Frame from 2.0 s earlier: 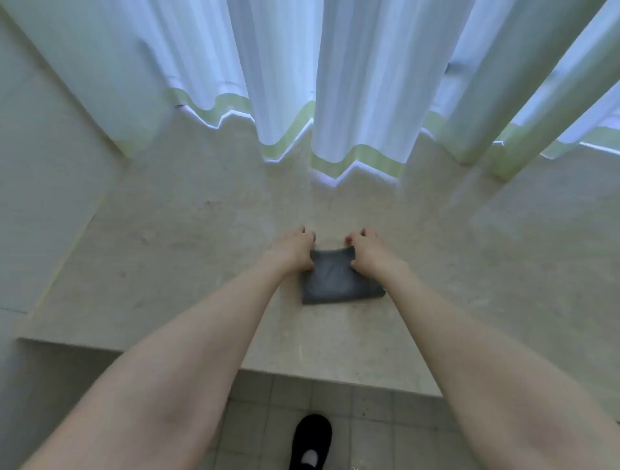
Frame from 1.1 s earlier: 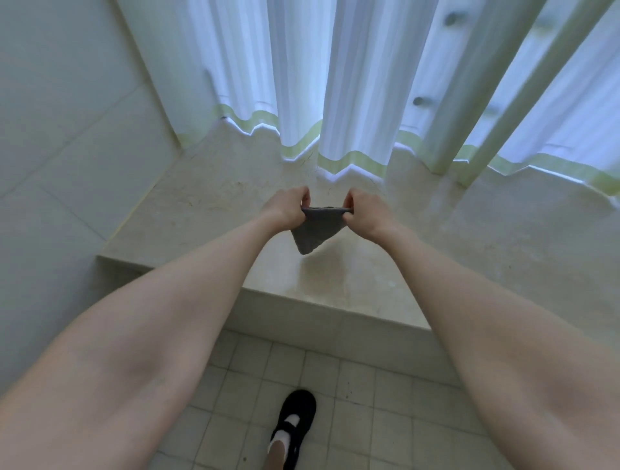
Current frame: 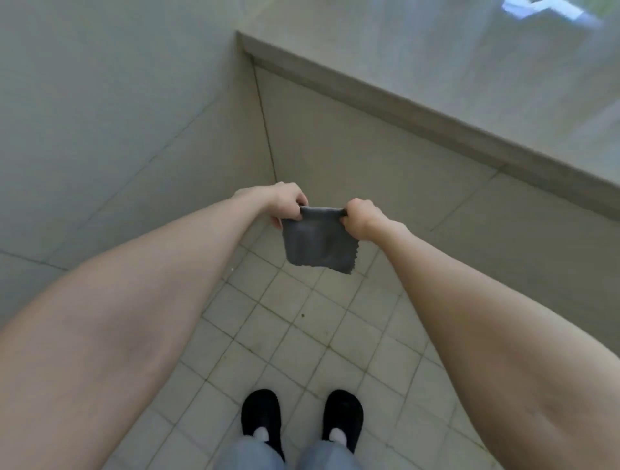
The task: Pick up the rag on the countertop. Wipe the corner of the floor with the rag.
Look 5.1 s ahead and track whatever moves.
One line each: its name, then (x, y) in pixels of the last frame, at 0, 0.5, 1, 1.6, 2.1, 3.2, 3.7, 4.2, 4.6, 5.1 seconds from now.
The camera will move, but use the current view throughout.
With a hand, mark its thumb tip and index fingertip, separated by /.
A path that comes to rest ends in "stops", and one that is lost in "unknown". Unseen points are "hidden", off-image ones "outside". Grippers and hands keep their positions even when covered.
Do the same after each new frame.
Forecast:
dark gray rag: (320, 239) (296, 296) (298, 286) (298, 289) (293, 241) (291, 210) (331, 239) (347, 259) (354, 251) (406, 272)
left hand: (295, 214)/(306, 219) (282, 284)/(285, 286) (285, 271)/(291, 270) (294, 291)/(298, 280) (288, 241)/(289, 236) (289, 219)/(285, 213) (327, 248)/(327, 242) (339, 269)/(343, 259) (348, 260)/(348, 250) (400, 281)/(400, 272)
right hand: (347, 217)/(347, 222) (309, 286)/(312, 286) (306, 266)/(305, 265) (301, 287)/(299, 278) (298, 239)/(296, 235) (294, 209)/(297, 205) (334, 240)/(340, 239) (350, 264)/(353, 259) (358, 254)/(358, 246) (408, 270)/(410, 266)

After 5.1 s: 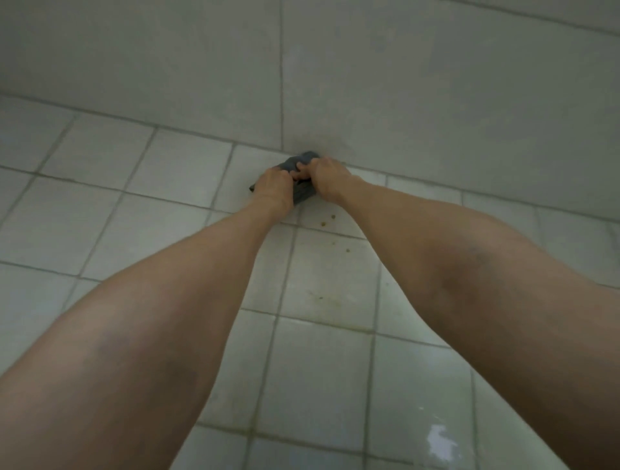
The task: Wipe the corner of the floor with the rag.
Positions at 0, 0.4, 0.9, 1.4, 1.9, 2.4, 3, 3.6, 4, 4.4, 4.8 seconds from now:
dark gray rag: (294, 176) (376, 192) (424, 198) (433, 195) (467, 202) (593, 227) outside outside outside outside outside
left hand: (285, 194)/(283, 179) (377, 207)/(369, 197) (436, 217)/(427, 196) (438, 213)/(428, 205) (478, 217)/(465, 213) (599, 241)/(583, 236) outside outside outside outside outside
right hand: (298, 172)/(304, 168) (381, 183)/(385, 182) (430, 190)/(426, 184) (451, 193)/(437, 190) (490, 207)/(478, 202) (608, 231)/(592, 227) outside outside outside outside outside

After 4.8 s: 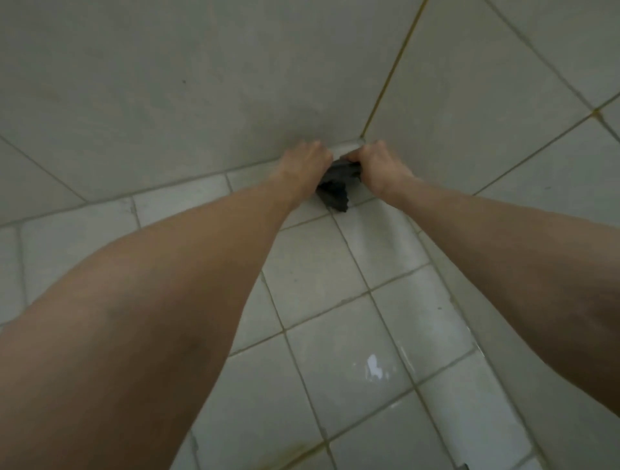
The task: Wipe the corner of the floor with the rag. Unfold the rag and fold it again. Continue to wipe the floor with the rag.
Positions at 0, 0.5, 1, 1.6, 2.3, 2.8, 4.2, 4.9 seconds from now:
dark gray rag: (337, 181) (322, 175) (335, 239) (310, 266) (271, 272) (257, 264) (245, 224) (220, 246)
left hand: (312, 160)/(318, 156) (308, 185)/(315, 177) (324, 258)/(330, 254) (286, 274)/(296, 268) (235, 256)/(246, 253) (237, 194)/(241, 187) (218, 233)/(227, 217) (186, 251)/(196, 240)
right hand: (358, 164)/(347, 165) (340, 184)/(335, 180) (356, 257)/(352, 242) (325, 262)/(320, 257) (280, 255)/(290, 262) (245, 215)/(250, 236) (260, 227)/(254, 213) (233, 239)/(229, 230)

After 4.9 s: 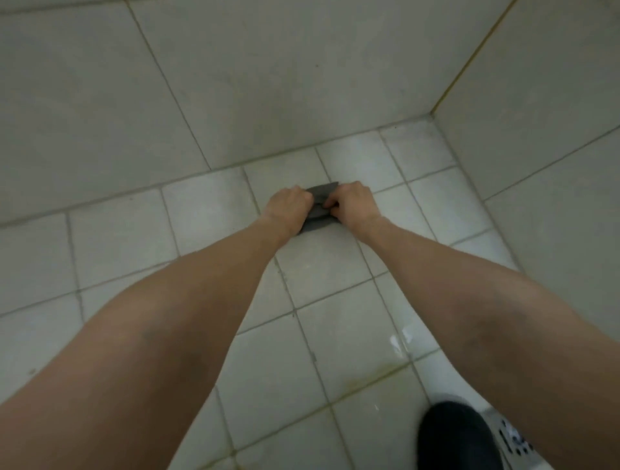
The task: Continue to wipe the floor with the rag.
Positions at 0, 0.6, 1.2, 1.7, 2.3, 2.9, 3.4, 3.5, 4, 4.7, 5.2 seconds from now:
dark gray rag: (319, 207) (287, 280) (248, 334) (153, 317) (118, 216) (95, 298) outside outside outside outside outside
left hand: (295, 210)/(299, 202) (272, 287)/(276, 265) (233, 333)/(238, 314) (127, 324)/(135, 311) (83, 213)/(94, 200) (64, 305)/(67, 285) outside/(45, 462) outside outside outside outside
right hand: (331, 201)/(323, 194) (294, 285)/(301, 266) (252, 339)/(259, 325) (173, 316)/(166, 305) (132, 201)/(138, 197) (107, 291)/(112, 274) outside/(83, 461) outside (15, 356)/(19, 340) outside outside

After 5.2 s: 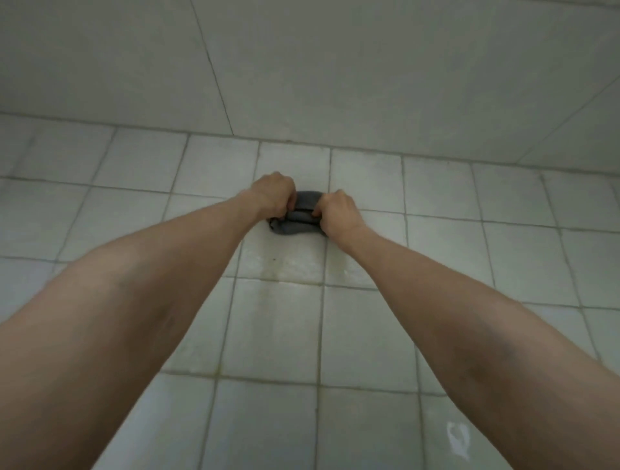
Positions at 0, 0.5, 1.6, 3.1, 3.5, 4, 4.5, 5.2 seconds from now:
dark gray rag: (302, 213) (274, 325) (267, 161) (187, 343) (175, 354) (192, 215) (200, 158) (144, 226)
left hand: (284, 216)/(292, 209) (242, 331)/(254, 316) (244, 152)/(249, 154) (151, 348)/(170, 331) (146, 347)/(162, 334) (165, 210)/(177, 207) (177, 153)/(184, 148) (123, 208)/(129, 201)
right hand: (323, 205)/(318, 201) (292, 335)/(288, 319) (286, 158)/(284, 154) (205, 351)/(207, 339) (193, 352)/(194, 341) (213, 209)/(214, 204) (220, 151)/(223, 150) (151, 213)/(156, 210)

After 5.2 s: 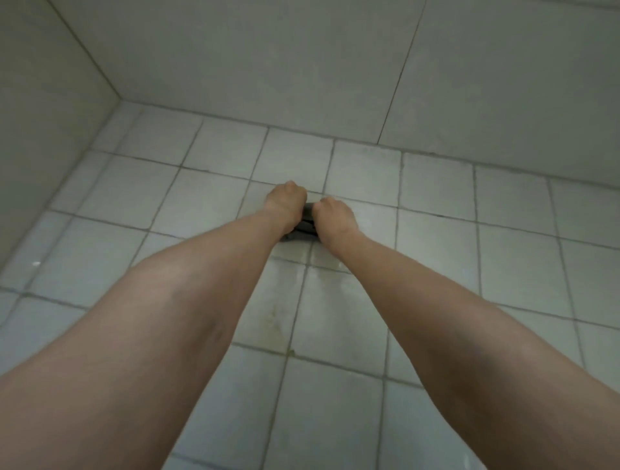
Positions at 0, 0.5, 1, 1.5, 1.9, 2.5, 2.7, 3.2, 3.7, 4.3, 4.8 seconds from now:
dark gray rag: (306, 223) (265, 345) (261, 299) (287, 189) (285, 152) (233, 218) (217, 275) (203, 354) (202, 238) (216, 153) (169, 167)
left hand: (291, 204)/(290, 198) (245, 329)/(251, 315) (239, 283)/(246, 275) (266, 174)/(270, 172) (262, 140)/(264, 137) (213, 208)/(218, 200) (196, 290)/(199, 268) (177, 372)/(183, 346) (179, 235)/(184, 226) (200, 155)/(198, 148) (150, 157)/(146, 155)
right hand: (322, 211)/(318, 209) (279, 347)/(277, 330) (280, 298)/(278, 290) (306, 182)/(305, 181) (302, 146)/(306, 146) (252, 206)/(251, 201) (231, 264)/(232, 251) (226, 352)/(216, 348) (221, 228)/(222, 224) (227, 164)/(229, 145) (181, 172)/(187, 160)

